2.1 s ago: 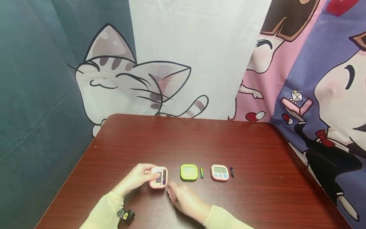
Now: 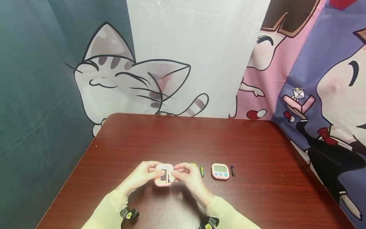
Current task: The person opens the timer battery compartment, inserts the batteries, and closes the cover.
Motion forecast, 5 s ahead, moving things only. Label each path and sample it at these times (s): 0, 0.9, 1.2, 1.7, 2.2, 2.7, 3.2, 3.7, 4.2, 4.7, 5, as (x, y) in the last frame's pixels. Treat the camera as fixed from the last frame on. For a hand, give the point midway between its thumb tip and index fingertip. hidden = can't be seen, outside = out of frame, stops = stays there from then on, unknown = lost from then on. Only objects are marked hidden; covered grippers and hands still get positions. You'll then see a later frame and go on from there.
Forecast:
left hand: (164, 172) (165, 172) (166, 172) (167, 172) (167, 173) (168, 175) (168, 175) (170, 174) (170, 173) (167, 167) (164, 161)

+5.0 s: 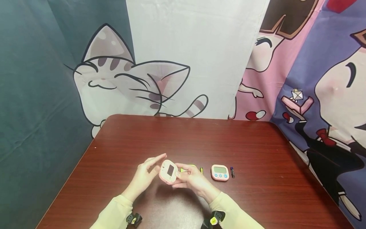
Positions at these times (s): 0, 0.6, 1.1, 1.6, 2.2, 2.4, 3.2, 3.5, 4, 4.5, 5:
left hand: (163, 162) (168, 171) (169, 171) (168, 173) (168, 174) (169, 175) (169, 177) (170, 177) (171, 179) (166, 177) (163, 178)
right hand: (173, 172) (171, 172) (172, 171) (172, 172) (171, 170) (169, 170) (167, 178) (168, 177) (169, 176) stops

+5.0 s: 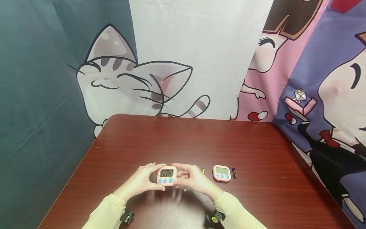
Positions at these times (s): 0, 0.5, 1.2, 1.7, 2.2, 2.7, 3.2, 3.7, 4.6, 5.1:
pink digital timer: (167, 176) (163, 173) (165, 167) (163, 167) (163, 168) (162, 169) (165, 167) stops
left hand: (165, 178) (164, 177) (164, 174) (163, 173) (162, 172) (161, 172) (163, 171) (172, 164) (179, 169) (183, 171)
right hand: (172, 175) (169, 178) (170, 174) (171, 175) (170, 176) (169, 172) (172, 169) (175, 167) (191, 171) (195, 174)

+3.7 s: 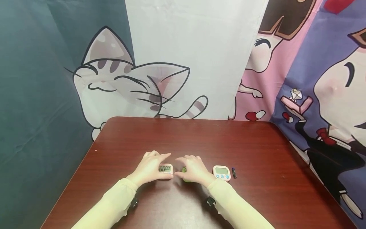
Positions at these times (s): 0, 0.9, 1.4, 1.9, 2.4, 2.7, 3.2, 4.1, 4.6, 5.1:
green digital timer: (185, 172) (185, 172) (185, 172) (192, 173) (194, 172) (196, 172) (196, 173) (196, 171) (198, 173) (197, 174)
left hand: (171, 166) (178, 170) (182, 172) (184, 173) (189, 176) (189, 177) (189, 179) (189, 176) stops
right hand: (175, 168) (190, 171) (194, 175) (194, 176) (193, 176) (193, 176) (194, 176) (194, 172) stops

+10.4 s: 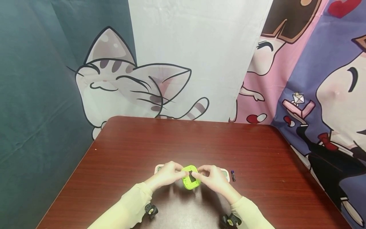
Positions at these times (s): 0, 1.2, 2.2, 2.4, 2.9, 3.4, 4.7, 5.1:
right hand: (194, 175) (193, 180) (193, 182) (193, 183) (193, 183) (192, 187) (191, 181) (193, 174)

